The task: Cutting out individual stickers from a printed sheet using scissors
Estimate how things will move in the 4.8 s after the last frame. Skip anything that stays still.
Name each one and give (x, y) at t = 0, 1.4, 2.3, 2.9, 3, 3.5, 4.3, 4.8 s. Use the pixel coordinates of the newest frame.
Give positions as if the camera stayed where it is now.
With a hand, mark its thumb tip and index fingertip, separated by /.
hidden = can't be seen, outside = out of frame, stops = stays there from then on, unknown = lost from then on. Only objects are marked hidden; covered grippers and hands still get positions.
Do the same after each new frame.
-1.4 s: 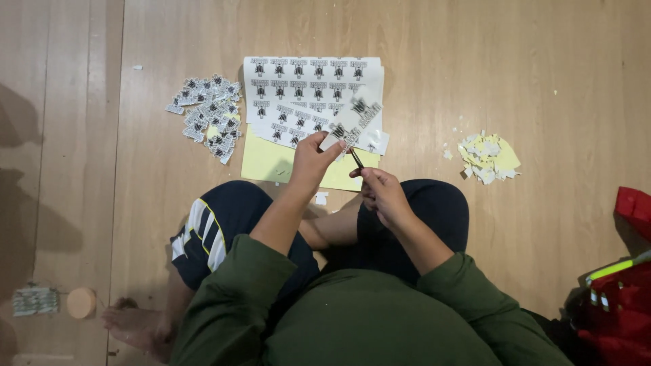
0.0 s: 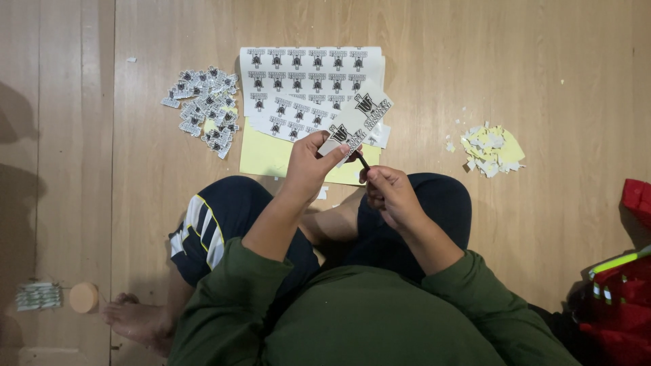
white strip with two printed stickers: (356, 123) (356, 123) (356, 123) (357, 123) (357, 123) (357, 123) (352, 128) (339, 136)
left hand: (348, 147)/(336, 153) (349, 147)/(339, 152) (354, 147)/(342, 152) (357, 146)/(346, 151) (359, 146)/(346, 150) (359, 146)/(348, 148) (353, 150)/(349, 148) (360, 159)/(359, 147)

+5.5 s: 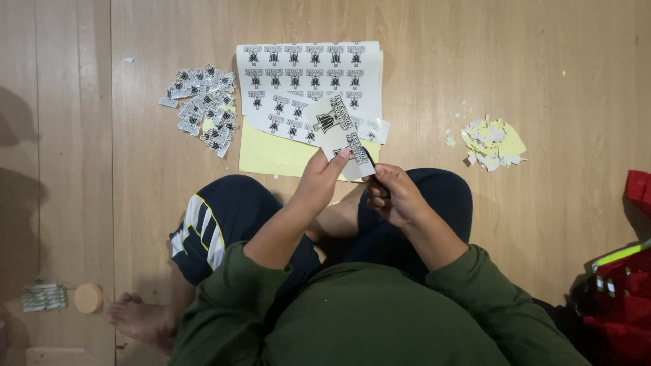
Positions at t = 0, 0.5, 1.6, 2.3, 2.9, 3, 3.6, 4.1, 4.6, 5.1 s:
white strip with two printed stickers: (339, 137) (343, 152) (345, 133) stops
small black scissors: (373, 165) hidden (355, 177) (364, 170) stops
left hand: (346, 154)/(356, 153) (361, 166)/(353, 148) (349, 148)/(340, 150) (354, 148)/(348, 150) (352, 149)/(347, 150) (353, 149)/(347, 150) (354, 151)/(348, 154) (351, 151)/(346, 153) stops
right hand: (376, 165)/(373, 181) (375, 166)/(375, 181) (360, 183)/(353, 178) (370, 176)/(359, 173) (367, 178)/(355, 181) (369, 177)/(356, 181) (370, 176)/(363, 188) stops

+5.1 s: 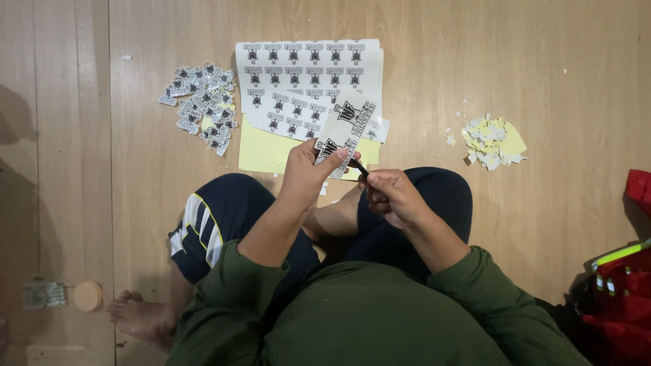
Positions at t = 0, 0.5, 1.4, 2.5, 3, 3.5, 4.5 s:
white strip with two printed stickers: (343, 132) (343, 133) (346, 135) (345, 138) (346, 140) (344, 156) (338, 154)
left hand: (347, 150)/(343, 149) (347, 151)/(343, 151) (352, 152)/(348, 150) (353, 149)/(349, 149) (347, 155)/(353, 154) (356, 165)/(352, 171) (348, 160)/(347, 162)
right hand: (368, 174)/(365, 188) (369, 176)/(364, 187) (371, 174)/(366, 189) (375, 169)/(366, 184) (377, 163)/(378, 182) (378, 165)/(385, 183) (378, 172)/(384, 188)

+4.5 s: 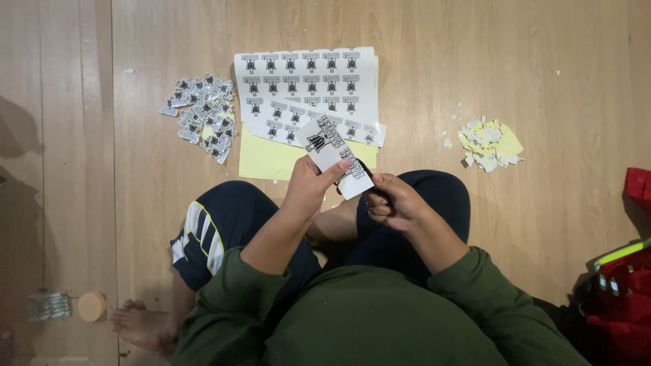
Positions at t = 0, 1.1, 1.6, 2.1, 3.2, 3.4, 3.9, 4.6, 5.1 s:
white strip with two printed stickers: (336, 157) (337, 156) (337, 135) stops
left hand: (346, 162)/(345, 164) (351, 164)/(341, 156) (342, 146)/(333, 149) stops
right hand: (376, 174)/(382, 189) (372, 173)/(366, 181) (362, 180)/(355, 172) (362, 176)/(354, 182) (361, 175)/(360, 188) (362, 175)/(358, 188) (361, 176)/(361, 191) (363, 176)/(364, 195) (363, 175)/(370, 194)

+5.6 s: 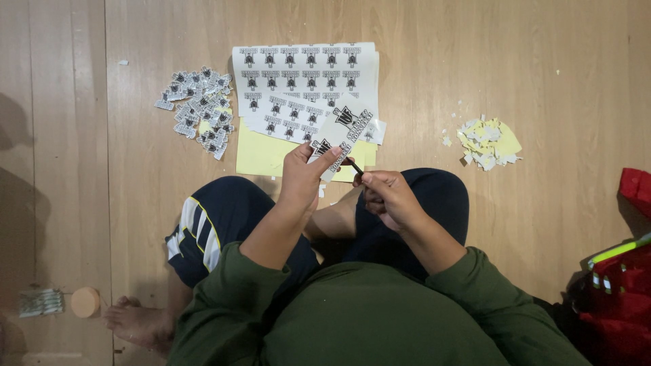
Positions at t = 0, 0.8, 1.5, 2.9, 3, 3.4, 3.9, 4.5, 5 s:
white strip with two printed stickers: (339, 136) (340, 137) (340, 136) (341, 148) (341, 148) (342, 152) (343, 154) (334, 149) (340, 157)
left hand: (342, 149)/(334, 147) (344, 149)/(336, 148) (342, 151)/(335, 148) (356, 166)/(351, 168) (354, 167)/(349, 166) (347, 155)/(344, 164) (351, 162)/(343, 166) (344, 154)/(337, 162) (351, 164)/(344, 162)
right hand: (362, 174)/(371, 193) (363, 175)/(371, 195) (363, 174)/(367, 195) (376, 164)/(381, 183) (377, 164)/(383, 181) (379, 170)/(359, 158) (379, 173)/(360, 158) (374, 175)/(364, 169) (375, 171)/(373, 169)

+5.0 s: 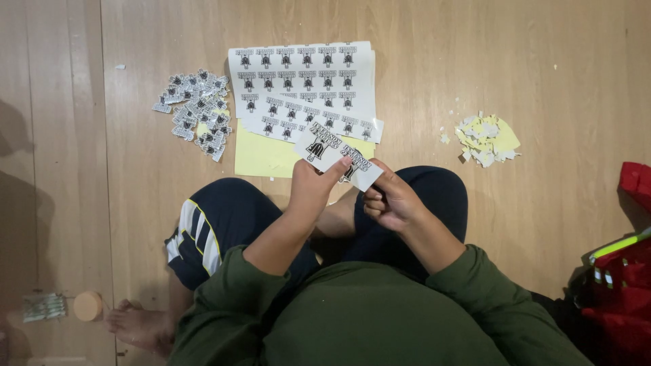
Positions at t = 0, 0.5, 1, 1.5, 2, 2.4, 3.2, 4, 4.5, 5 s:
white strip with two printed stickers: (338, 157) (348, 156) (344, 154) (344, 140) (351, 145) (351, 145) (347, 136) (328, 130) stops
small black scissors: (369, 166) (373, 159) (378, 152) (382, 158) (381, 153) (382, 154) (377, 156) (353, 162) stops
left hand: (349, 164)/(341, 161) (361, 162)/(353, 160) (356, 158)/(343, 156) (352, 148)/(344, 150) (356, 156)/(347, 160) (355, 155)/(346, 160) (346, 143)/(341, 154) (330, 136)/(329, 143) stops
right hand: (373, 169)/(371, 167) (372, 168)/(376, 167) (383, 160)/(377, 155) (384, 158)/(373, 149) (363, 159)/(365, 160) (367, 160)/(365, 162) (361, 163)/(360, 165) (360, 165)/(350, 163) (359, 164)/(348, 168) (358, 163)/(346, 171)

